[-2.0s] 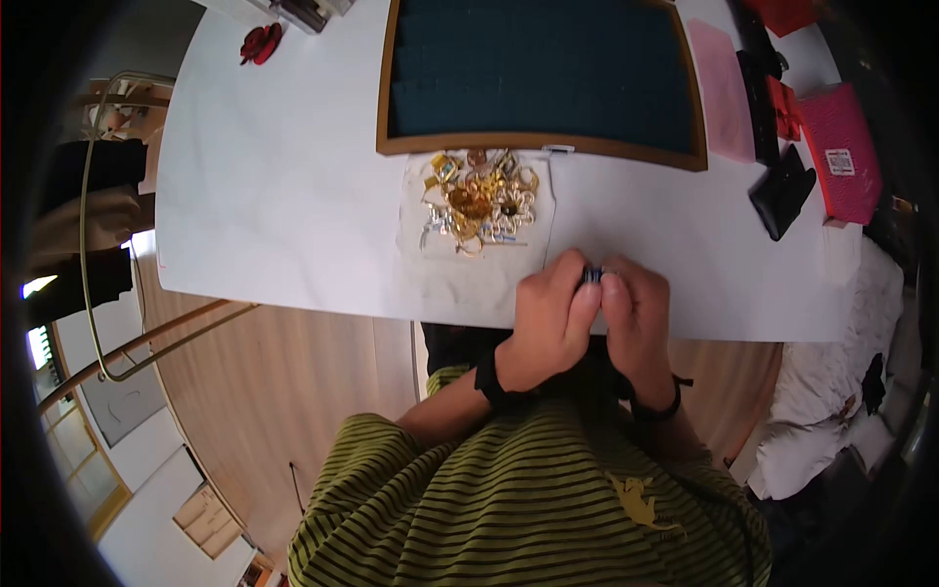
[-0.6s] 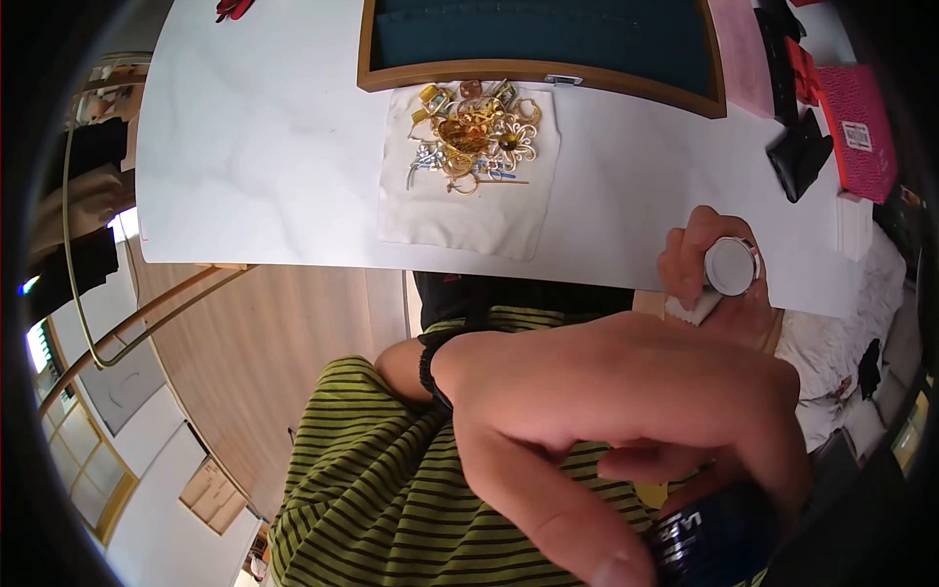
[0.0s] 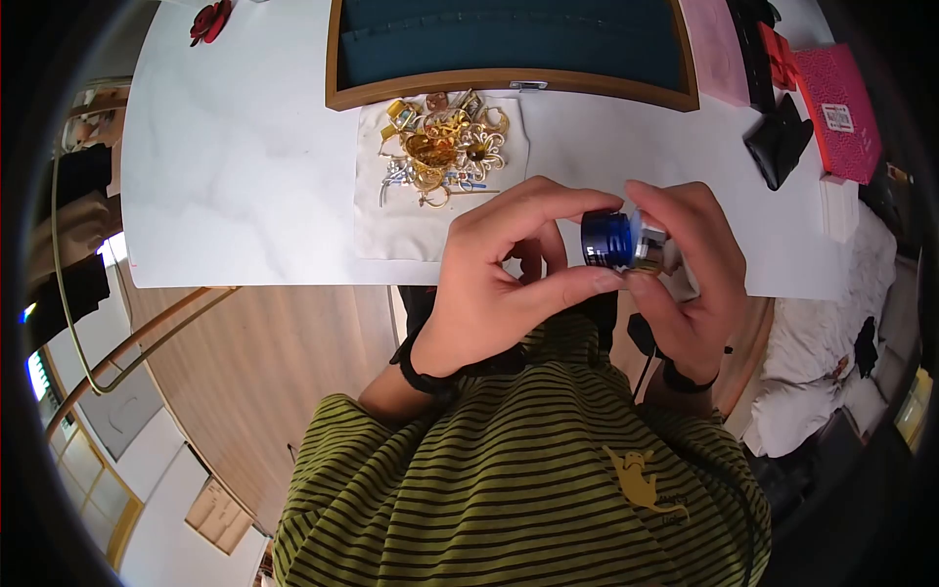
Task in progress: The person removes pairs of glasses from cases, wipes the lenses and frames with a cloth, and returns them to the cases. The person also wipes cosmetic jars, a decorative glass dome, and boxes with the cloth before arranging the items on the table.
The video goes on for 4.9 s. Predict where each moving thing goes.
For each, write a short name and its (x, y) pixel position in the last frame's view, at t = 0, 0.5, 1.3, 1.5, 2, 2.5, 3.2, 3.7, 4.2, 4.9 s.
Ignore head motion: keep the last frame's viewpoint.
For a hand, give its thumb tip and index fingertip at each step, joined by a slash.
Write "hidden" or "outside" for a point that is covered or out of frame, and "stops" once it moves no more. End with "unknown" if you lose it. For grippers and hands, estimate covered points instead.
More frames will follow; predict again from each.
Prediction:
small blue cosmetic jar: (606, 239) (592, 225) (576, 220) (575, 234) (556, 232) (538, 224) (543, 243) (541, 249) (543, 248) (583, 209)
silver jar lid: (647, 244) (616, 230) (601, 209) (595, 213) (580, 223) (557, 207) (550, 240) (549, 247) (552, 245) (606, 200)
small white wiping cloth: (673, 264) (655, 254) (633, 230) (628, 219) (601, 192) (601, 196) (639, 227) (636, 239) (646, 271) (626, 192)
left hand: (594, 283)/(600, 203) (600, 260)/(603, 215) (585, 250)/(581, 188) (586, 257)/(580, 196) (582, 263)/(561, 200) (561, 242)/(537, 193) (564, 268)/(544, 200) (564, 279)/(545, 205) (558, 284)/(554, 214) (594, 226)/(607, 166)
right hand: (625, 269)/(629, 189) (603, 266)/(595, 189) (602, 237)/(612, 217) (599, 209)/(602, 191) (578, 186)/(566, 180) (574, 205)/(555, 179) (663, 203)/(600, 211) (656, 216)/(602, 231) (632, 276)/(633, 242) (594, 212)/(601, 159)

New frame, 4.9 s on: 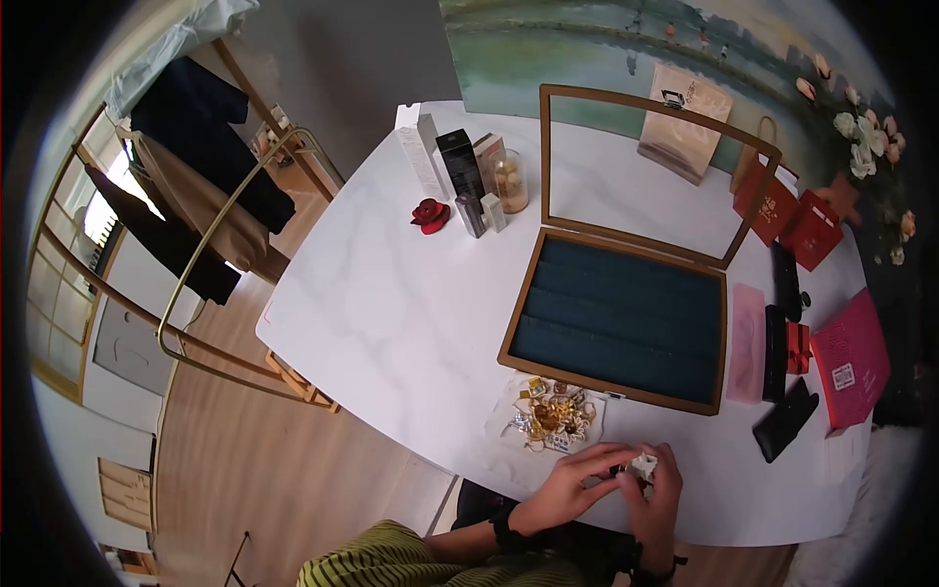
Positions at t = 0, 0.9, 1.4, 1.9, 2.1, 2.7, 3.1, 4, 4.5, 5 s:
small blue cosmetic jar: (619, 471) (613, 463) (611, 461) (611, 462) (610, 454) (623, 459) (631, 465) (631, 462) (626, 477) (617, 467)
silver jar lid: (632, 468) (625, 460) (623, 457) (621, 459) (616, 452) (628, 458) (638, 463) (636, 459) (631, 477) (627, 466)
small white wiping cloth: (644, 465) (634, 457) (636, 456) (635, 458) (633, 467) (643, 466) (648, 464) (641, 479) (641, 490) (639, 470)
left hand: (622, 481)/(638, 451) (621, 476)/(630, 447) (617, 473)/(627, 444) (619, 476)/(627, 444) (610, 468)/(619, 436) (623, 474)/(634, 444) (630, 479)/(644, 448) (629, 476)/(638, 447) (629, 491)/(645, 464) (629, 483)/(645, 450)
right hand: (624, 473)/(636, 447) (635, 459)/(635, 453) (630, 455)/(640, 450) (632, 455)/(640, 452) (627, 469)/(637, 464) (644, 469)/(649, 466) (654, 464)/(652, 463) (641, 476)/(650, 478) (642, 485)/(651, 488) (638, 478)/(642, 470)

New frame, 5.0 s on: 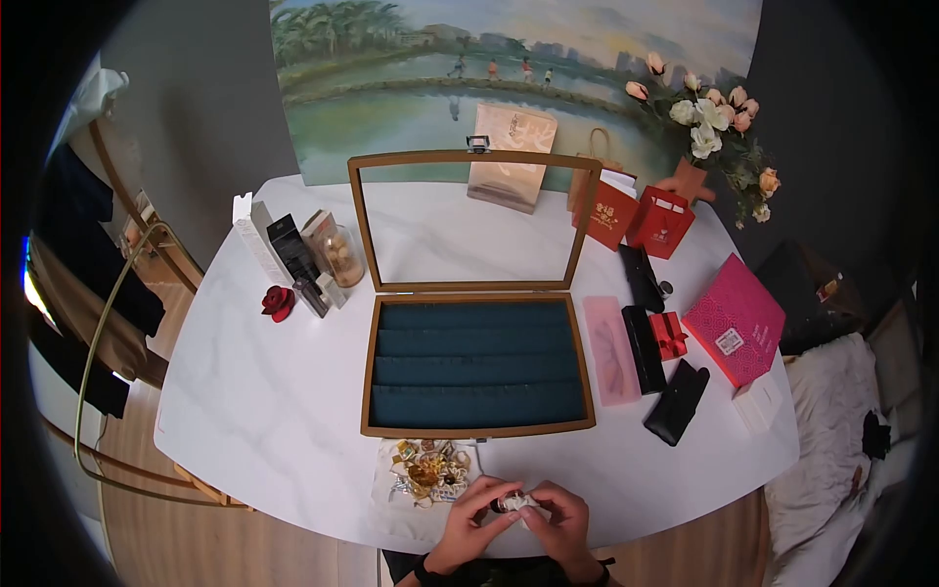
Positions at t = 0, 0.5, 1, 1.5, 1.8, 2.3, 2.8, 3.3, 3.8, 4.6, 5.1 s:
small blue cosmetic jar: (499, 505) (504, 520) (494, 515) (503, 523) (503, 522) (505, 523) (498, 521) (489, 518) (681, 367) hidden hidden
silver jar lid: (509, 502) (513, 517) (509, 513) (515, 522) (512, 521) (513, 522) (506, 522) (496, 517) (689, 364) hidden hidden
small white wiping cloth: (522, 502) (527, 511) (544, 505) (541, 522) (537, 524) (538, 524) (531, 528) (519, 528) (700, 372) (682, 325) (678, 316)
left hand: (518, 515)/(520, 483) (527, 533)/(527, 496) (515, 534)/(504, 501) (519, 534)/(501, 502) (513, 530)/(495, 512) (504, 516)/(492, 510) (499, 508)/(487, 517) (483, 500)/(479, 515) (502, 523)/(487, 533) stops
right hand: (524, 509)/(526, 501) (521, 513)/(530, 508) (545, 515)/(535, 490) (509, 540)/(512, 508) (509, 553)/(508, 509) (504, 537)/(508, 512) (497, 539)/(504, 507) (493, 528)/(496, 504) (688, 364)/(691, 356) (687, 335)/(676, 326) (682, 324)/(675, 306)

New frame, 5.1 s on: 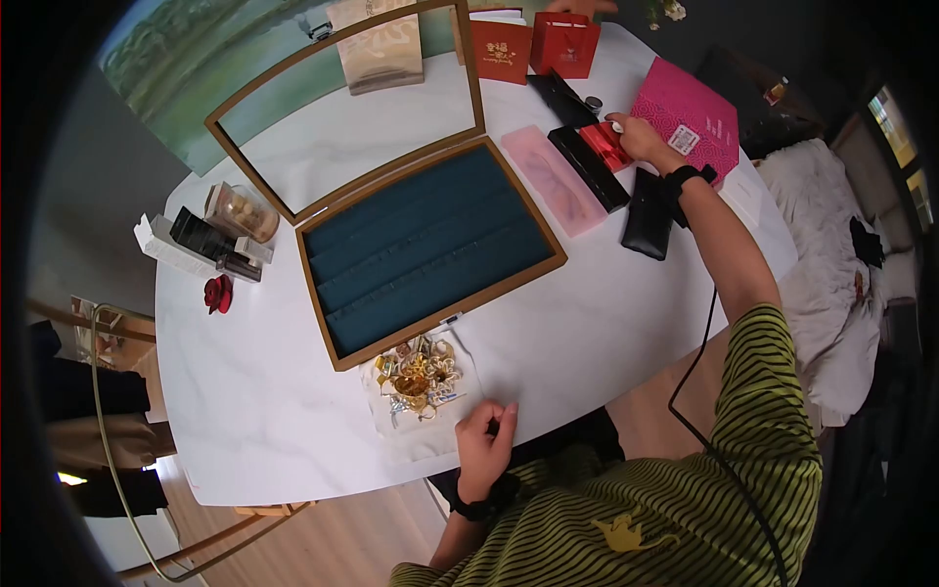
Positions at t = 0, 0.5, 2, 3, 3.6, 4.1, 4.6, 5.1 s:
small white wiping cloth: (618, 126) (611, 114) (603, 375) stops
left hand: (510, 407)/(501, 423) (510, 407)/(501, 423) (239, 308)/(216, 310) (216, 229)/(186, 246) (212, 244)/(180, 242) (207, 318)/(195, 312) (221, 316)/(204, 297) (230, 298)/(208, 281)
right hand: (624, 132)/(610, 117) (613, 116)/(596, 110) (590, 372)/(585, 382) stops

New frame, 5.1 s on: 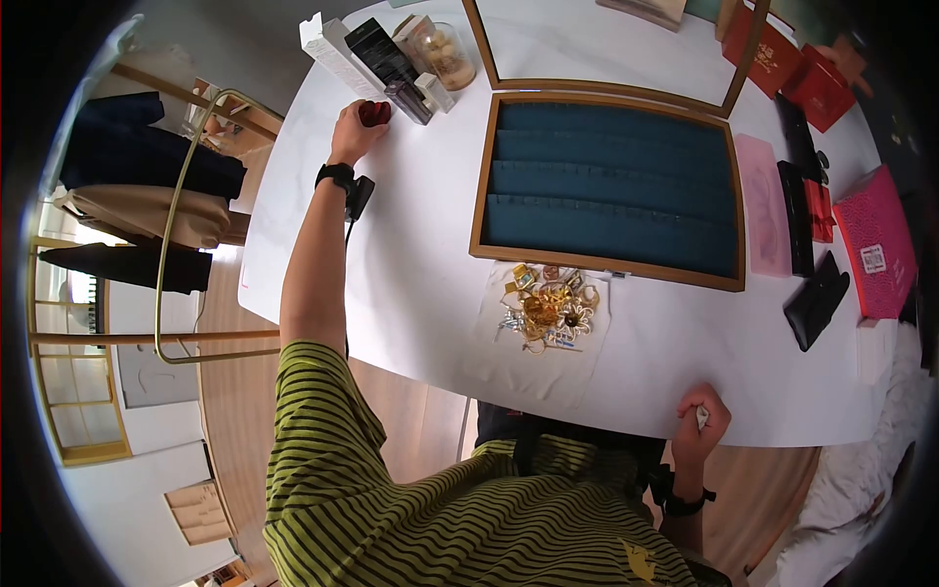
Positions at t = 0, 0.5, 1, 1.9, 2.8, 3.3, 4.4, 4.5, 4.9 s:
small white wiping cloth: (701, 418) (701, 414) (703, 409) (726, 421) (744, 394) (731, 373) hidden hidden hidden
tall white cardboard box: (337, 56) (337, 56) (329, 46) (642, 418) (698, 429) (670, 439) (671, 371) stops
left hand: (382, 128)/(365, 102) (369, 95)/(330, 97) (342, 51)/(324, 64) (603, 470)/(601, 391) (684, 451)/(689, 361) (663, 416)/(673, 352) (638, 376)/(632, 306) stops
right hand: (692, 404)/(686, 410) (691, 403)/(686, 409) (693, 396)/(686, 401) (718, 430)/(725, 378) (750, 401)/(742, 366) (730, 375)/(728, 361) (659, 415)/(659, 350) (658, 417)/(658, 351) (681, 411)/(664, 351)

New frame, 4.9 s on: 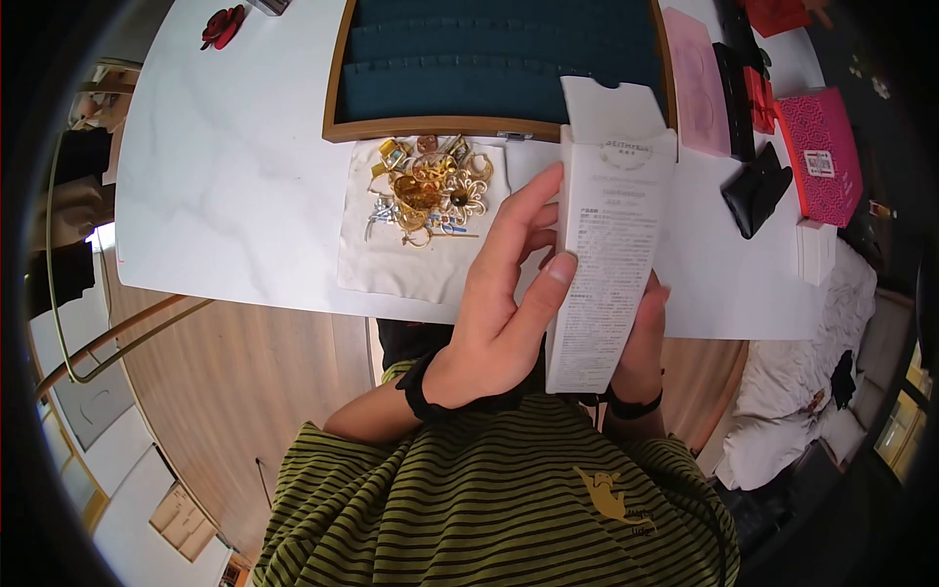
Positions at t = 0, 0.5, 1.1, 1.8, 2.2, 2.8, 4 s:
small white wiping cloth: hidden hidden (737, 289) (774, 334) (778, 360) hidden hidden
tall white cardboard box: (609, 257) (610, 252) (637, 263) (687, 297) (686, 303) (744, 309) (716, 312)
left hand: (566, 265)/(547, 168) (600, 310)/(571, 195) (588, 350)/(589, 228) (655, 371)/(675, 230) (636, 359)/(642, 266) (698, 371)/(727, 289) (636, 353)/(698, 252)
right hand: (626, 307)/(589, 228) (675, 303)/(621, 216) (656, 330)/(697, 195) (681, 380)/(720, 243) (754, 328)/(802, 212) (803, 331)/(772, 337) (756, 329)/(801, 243)

